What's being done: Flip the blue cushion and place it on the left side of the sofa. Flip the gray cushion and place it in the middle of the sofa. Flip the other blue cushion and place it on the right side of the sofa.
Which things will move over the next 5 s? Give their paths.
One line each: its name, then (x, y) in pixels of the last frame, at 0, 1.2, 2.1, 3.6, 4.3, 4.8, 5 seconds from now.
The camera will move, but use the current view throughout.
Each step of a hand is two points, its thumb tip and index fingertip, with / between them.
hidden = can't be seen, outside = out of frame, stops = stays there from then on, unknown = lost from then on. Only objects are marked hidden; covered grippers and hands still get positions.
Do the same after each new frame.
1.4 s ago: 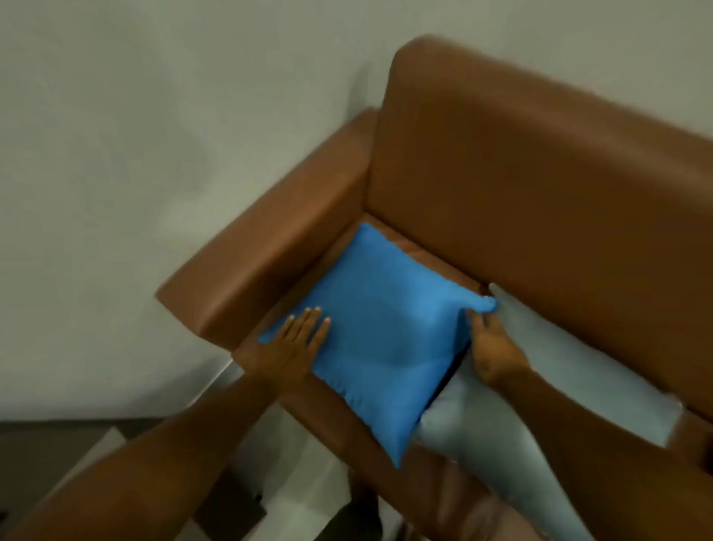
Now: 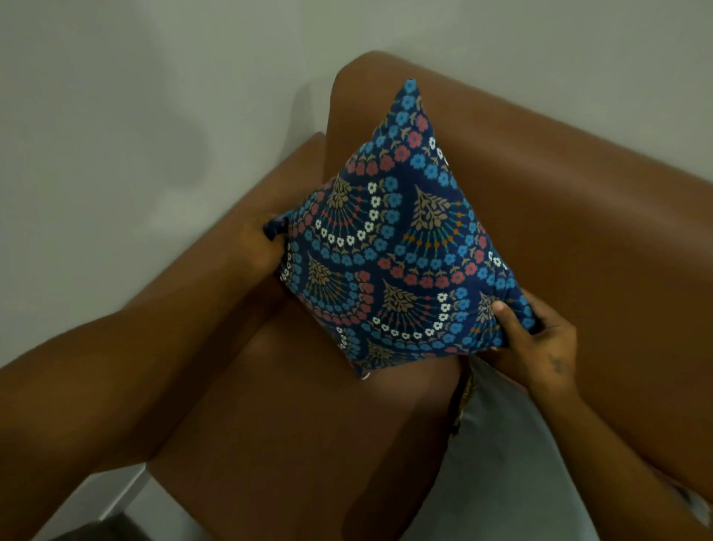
blue cushion with fan-patterned face: (396, 245) (350, 254) stops
gray cushion with cream floral face: (501, 469) (531, 523) (661, 394) (710, 447) stops
left hand: (274, 234)/(279, 225) outside/(457, 522) (525, 377)/(520, 360) outside outside outside outside/(608, 533)
right hand: (496, 306)/(501, 288) outside/(654, 506) outside outside outside outside outside

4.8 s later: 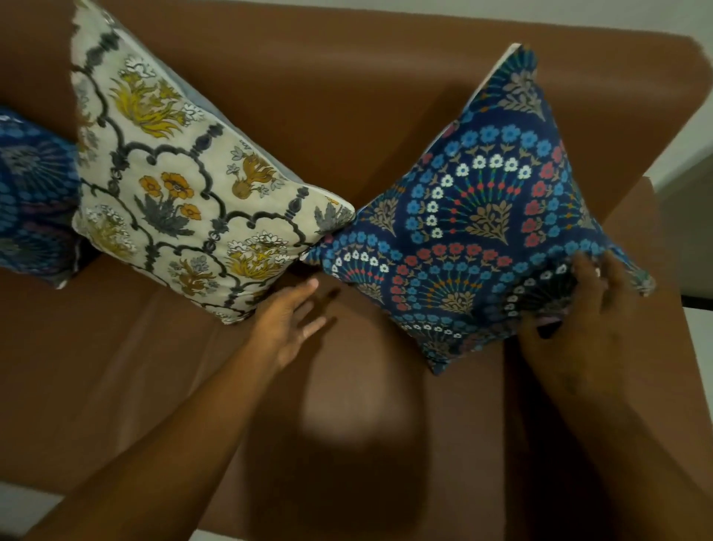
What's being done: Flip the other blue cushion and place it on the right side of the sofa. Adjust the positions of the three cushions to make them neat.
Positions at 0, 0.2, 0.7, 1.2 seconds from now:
gray cushion with cream floral face: (187, 192) (187, 192) (182, 188) (115, 171)
left hand: (314, 283)/(312, 281) (200, 294)/(209, 301) (155, 238)/(174, 237) (5, 250)/(25, 255)
right hand: (521, 318)/(575, 258) (330, 276)/(348, 210) (234, 237)/(265, 157) (52, 200)/(69, 131)

